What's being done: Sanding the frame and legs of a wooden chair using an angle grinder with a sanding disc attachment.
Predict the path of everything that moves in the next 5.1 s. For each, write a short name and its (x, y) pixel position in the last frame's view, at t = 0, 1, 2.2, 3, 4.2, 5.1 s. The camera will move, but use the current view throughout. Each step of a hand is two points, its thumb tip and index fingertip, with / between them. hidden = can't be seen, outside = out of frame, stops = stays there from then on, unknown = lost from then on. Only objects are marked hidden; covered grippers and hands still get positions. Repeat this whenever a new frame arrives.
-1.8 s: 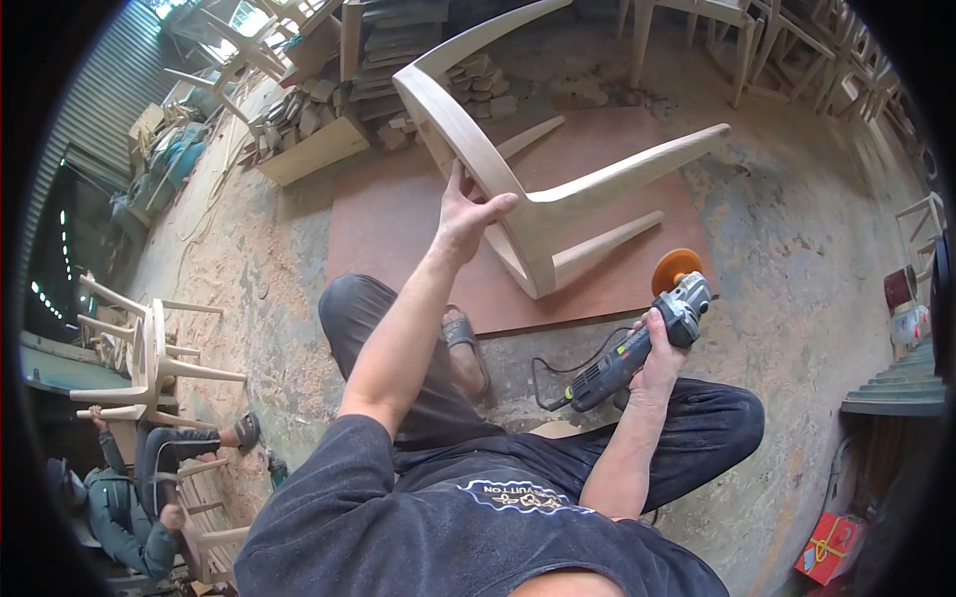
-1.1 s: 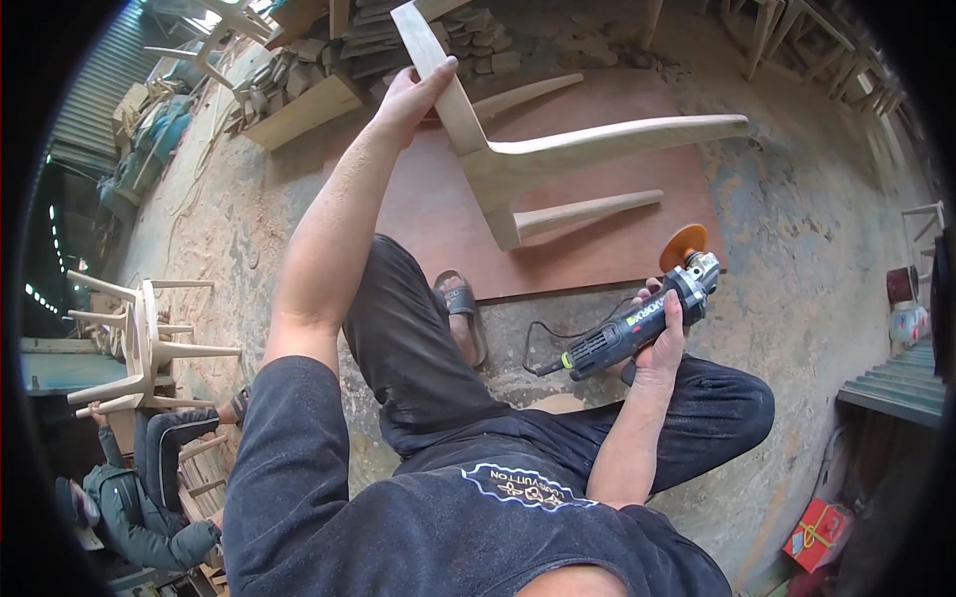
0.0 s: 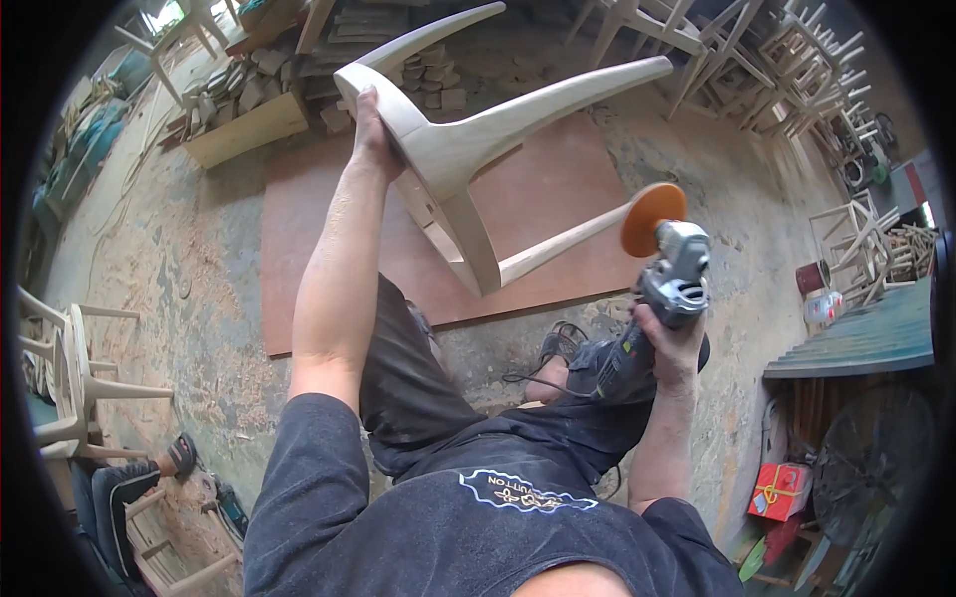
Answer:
unfinished wooden chair frame: (447, 157) (451, 190) (462, 175) (470, 203) (457, 202) (443, 187)
angle grinder with orange sanding disc: (666, 296) (537, 227) (471, 241) (567, 205) (646, 170) (553, 186)
left hand: (364, 88)/(404, 100) (371, 95)/(401, 104) (370, 99)/(404, 111) (388, 101)/(409, 107) (363, 104)/(399, 117) (360, 92)/(393, 106)
right hand: (634, 309)/(666, 272) (540, 234)/(547, 222) (472, 294)/(496, 233) (529, 243)/(559, 204) (617, 197)/(637, 179) (533, 222)/(560, 183)

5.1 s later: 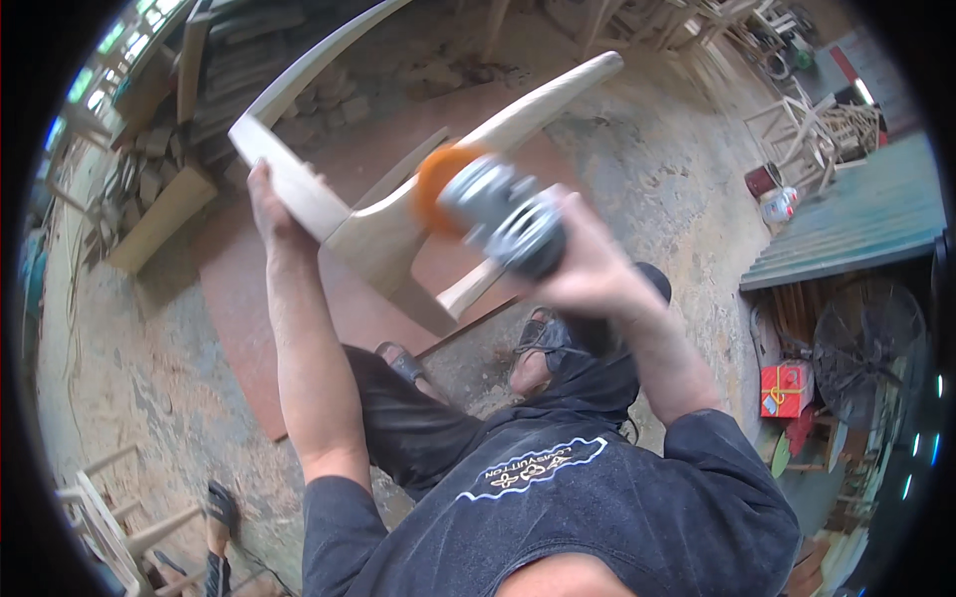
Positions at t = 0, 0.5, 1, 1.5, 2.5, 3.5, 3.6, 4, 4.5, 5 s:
unfinished wooden chair frame: (381, 236) (372, 236) (365, 216) (364, 217) (347, 216) (350, 232) (367, 228) (348, 227) (373, 229) (385, 230)
angle grinder with orange sanding disc: (511, 224) (634, 138) (421, 317) (487, 242) (539, 158) (457, 256) (528, 196) (455, 268) (488, 252) (540, 211)
left hand: (253, 166)/(294, 164) (246, 172)/(288, 167) (243, 160)/(291, 159) (241, 153)/(286, 150) (237, 154)/(280, 153) (249, 163)/(293, 160) (247, 160)/(291, 158) (256, 153)/(301, 152) stops
right hand: (502, 275)/(516, 216) (609, 155)/(614, 138) (444, 368)/(448, 297) (475, 299)/(491, 235) (505, 207)/(522, 161) (470, 311)/(477, 246) (512, 250)/(522, 194) (477, 280)/(475, 244) (485, 304)/(494, 241) (507, 261)/(526, 210)

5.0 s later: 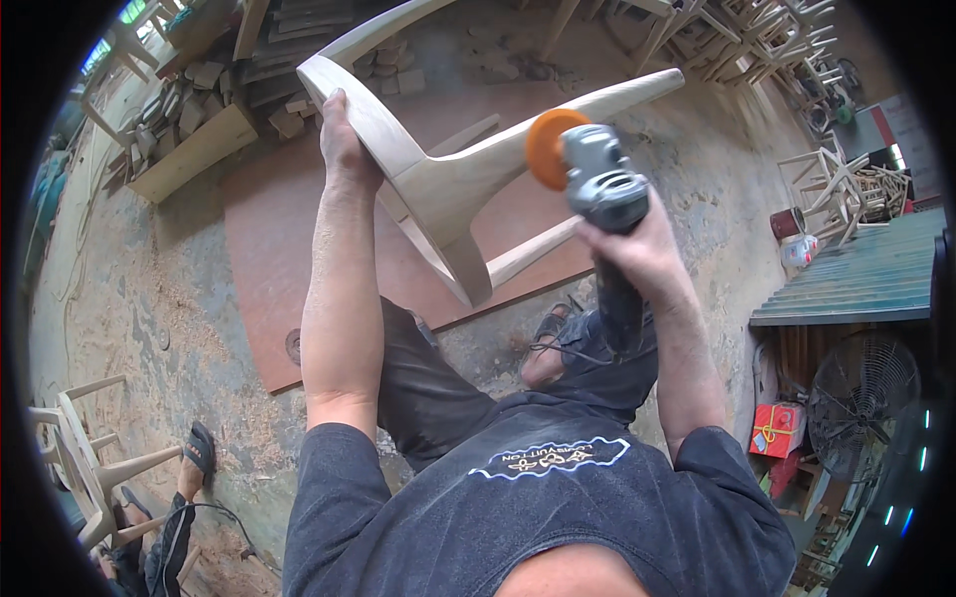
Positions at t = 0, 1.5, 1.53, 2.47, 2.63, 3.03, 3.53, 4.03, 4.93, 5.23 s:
unfinished wooden chair frame: (442, 190) (463, 185) (464, 186) (439, 191) (441, 192) (441, 199) (434, 196) (432, 194) (438, 179) (485, 229)
angle grinder with orange sanding disc: (605, 194) (613, 210) (615, 212) (574, 224) (622, 205) (580, 225) (530, 258) (526, 263) (519, 274) (597, 254)
left hand: (330, 93)/(367, 99) (350, 89)/(373, 92) (352, 87)/(376, 91) (330, 94)/(368, 100) (334, 92)/(372, 99) (334, 99)/(374, 105) (349, 103)/(377, 104) (351, 104)/(381, 107) (374, 119)/(394, 119) (382, 122)/(402, 121)
right hand: (568, 233)/(591, 192) (572, 257)/(591, 212) (574, 257)/(594, 213) (551, 270)/(572, 220) (582, 242)/(605, 204) (563, 259)/(585, 221) (518, 306)/(539, 250) (517, 309)/(538, 248) (503, 328)/(525, 260) (557, 299)/(588, 248)

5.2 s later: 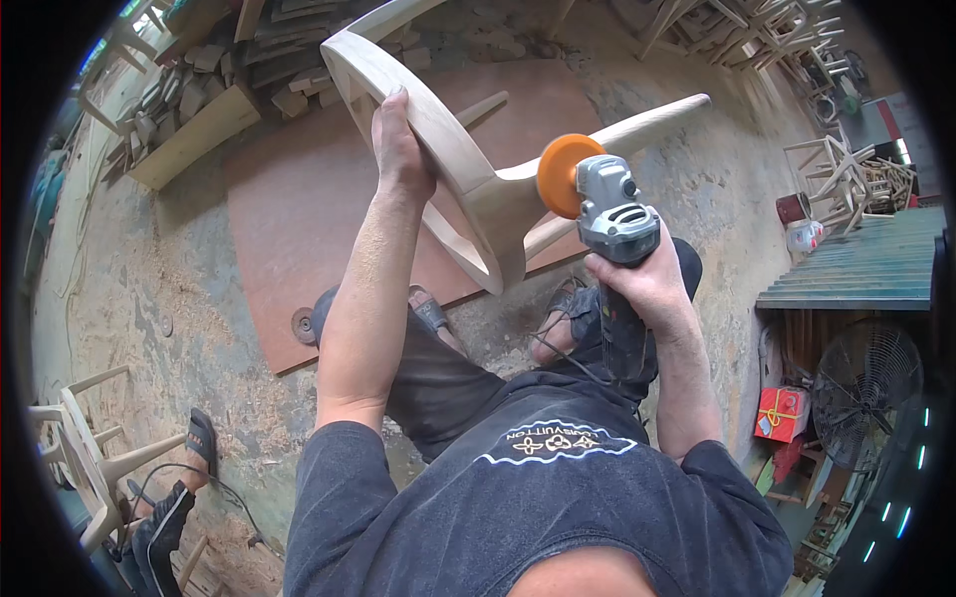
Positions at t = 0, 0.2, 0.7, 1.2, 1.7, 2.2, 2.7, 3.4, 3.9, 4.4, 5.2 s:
unfinished wooden chair frame: (497, 201) (460, 161) (462, 167) (464, 167) (469, 177) (472, 175) (489, 185) (475, 194) (492, 183) (428, 154) (410, 145)
angle grinder with orange sanding disc: (615, 224) (540, 253) (546, 251) (549, 246) (563, 257) (545, 270) (544, 280) (562, 273) (541, 276) (670, 245) (657, 255)
left hand: (394, 92)/(413, 93) (396, 94)/(419, 94) (389, 81)/(414, 82) (392, 87)/(417, 86) (403, 96)/(429, 94) (408, 106)/(440, 105) (416, 116)/(446, 112) (398, 108)/(431, 105) (386, 105)/(421, 103) (327, 66)/(371, 71) (320, 96)/(373, 86)
right hand: (576, 269)/(605, 219) (521, 306)/(549, 244) (525, 308)/(549, 239) (522, 301)/(553, 238) (533, 309)/(565, 248) (527, 325)/(555, 259) (530, 339)/(554, 273) (539, 324)/(568, 270) (530, 324)/(558, 271) (650, 264)/(667, 236) (630, 299)/(653, 243)

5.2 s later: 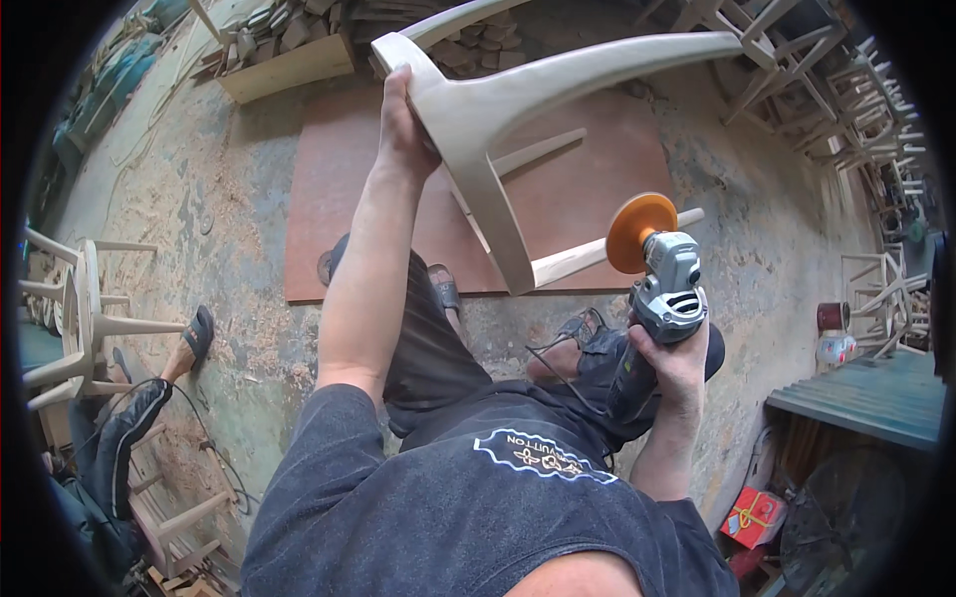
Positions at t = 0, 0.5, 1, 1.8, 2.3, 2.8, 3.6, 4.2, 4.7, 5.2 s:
unfinished wooden chair frame: (469, 131) (461, 106) (486, 121) (479, 129) (483, 129) (483, 132) (492, 130) (501, 136) (500, 141) (474, 147)
angle grinder with orange sanding disc: (665, 298) (611, 204) (568, 218) (588, 178) (666, 123) (619, 146) (672, 123) (666, 123) (642, 121) (566, 169)
left hand: (402, 65)/(453, 71) (379, 60)/(436, 59) (403, 73)/(452, 72) (398, 76)/(443, 76) (388, 83)/(437, 73) (389, 81)/(439, 77) (400, 85)/(438, 83) (404, 87)/(445, 82) (405, 92)/(446, 86) (406, 96)/(446, 92)
right hand: (625, 332)/(666, 286) (585, 265)/(615, 191) (561, 287)/(577, 205) (576, 237)/(597, 173) (639, 168)/(648, 133) (602, 198)/(616, 142) (642, 166)/(653, 127) (634, 174)/(646, 133) (614, 178)/(625, 129) (570, 225)/(577, 158)

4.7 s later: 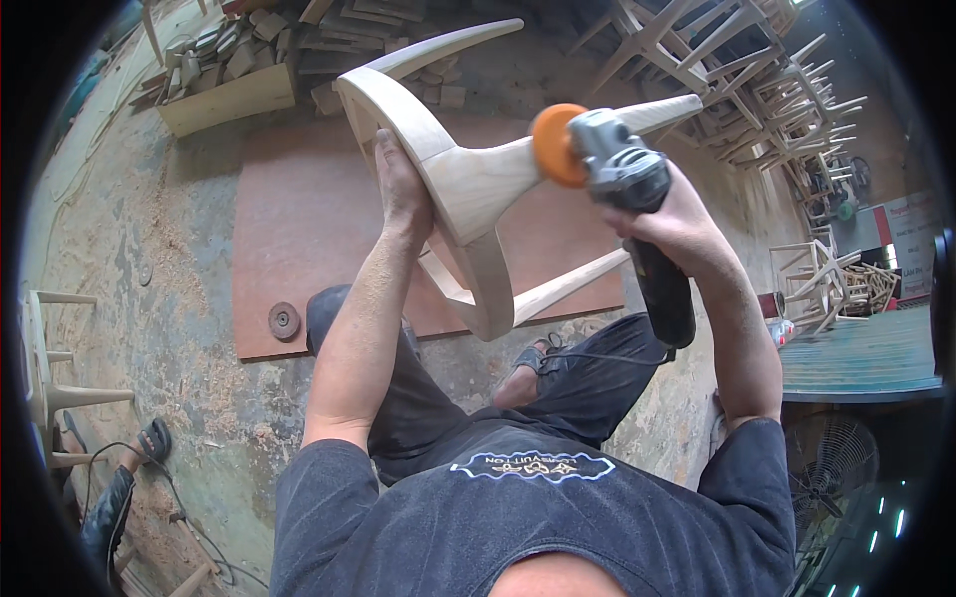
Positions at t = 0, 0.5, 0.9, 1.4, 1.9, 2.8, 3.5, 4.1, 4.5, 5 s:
unfinished wooden chair frame: (469, 187) (441, 192) (413, 146) (395, 137) (384, 159) (394, 214) (398, 183) (403, 184) (399, 186) (395, 168)
angle grinder with orange sanding disc: (627, 179) (559, 225) (679, 268) (639, 322) (640, 325) (785, 302) (555, 194) (505, 189) (502, 189) (572, 164)
left hand: (375, 134)/(413, 127) (374, 138)/(411, 133) (346, 109)/(394, 111) (419, 169)/(396, 139) (429, 205)/(412, 195) (419, 234)/(407, 230) (413, 222)/(403, 208) (421, 222)/(394, 196) (418, 225)/(381, 197) (414, 225)/(398, 200)
right hand: (604, 234)/(608, 184) (566, 280)/(566, 214) (656, 288)/(665, 254) (630, 325)/(636, 301) (666, 313)/(644, 292) (777, 287)/(796, 284) (531, 241)/(566, 190) (480, 239)/(515, 189) (478, 235)/(515, 187) (538, 199)/(580, 165)

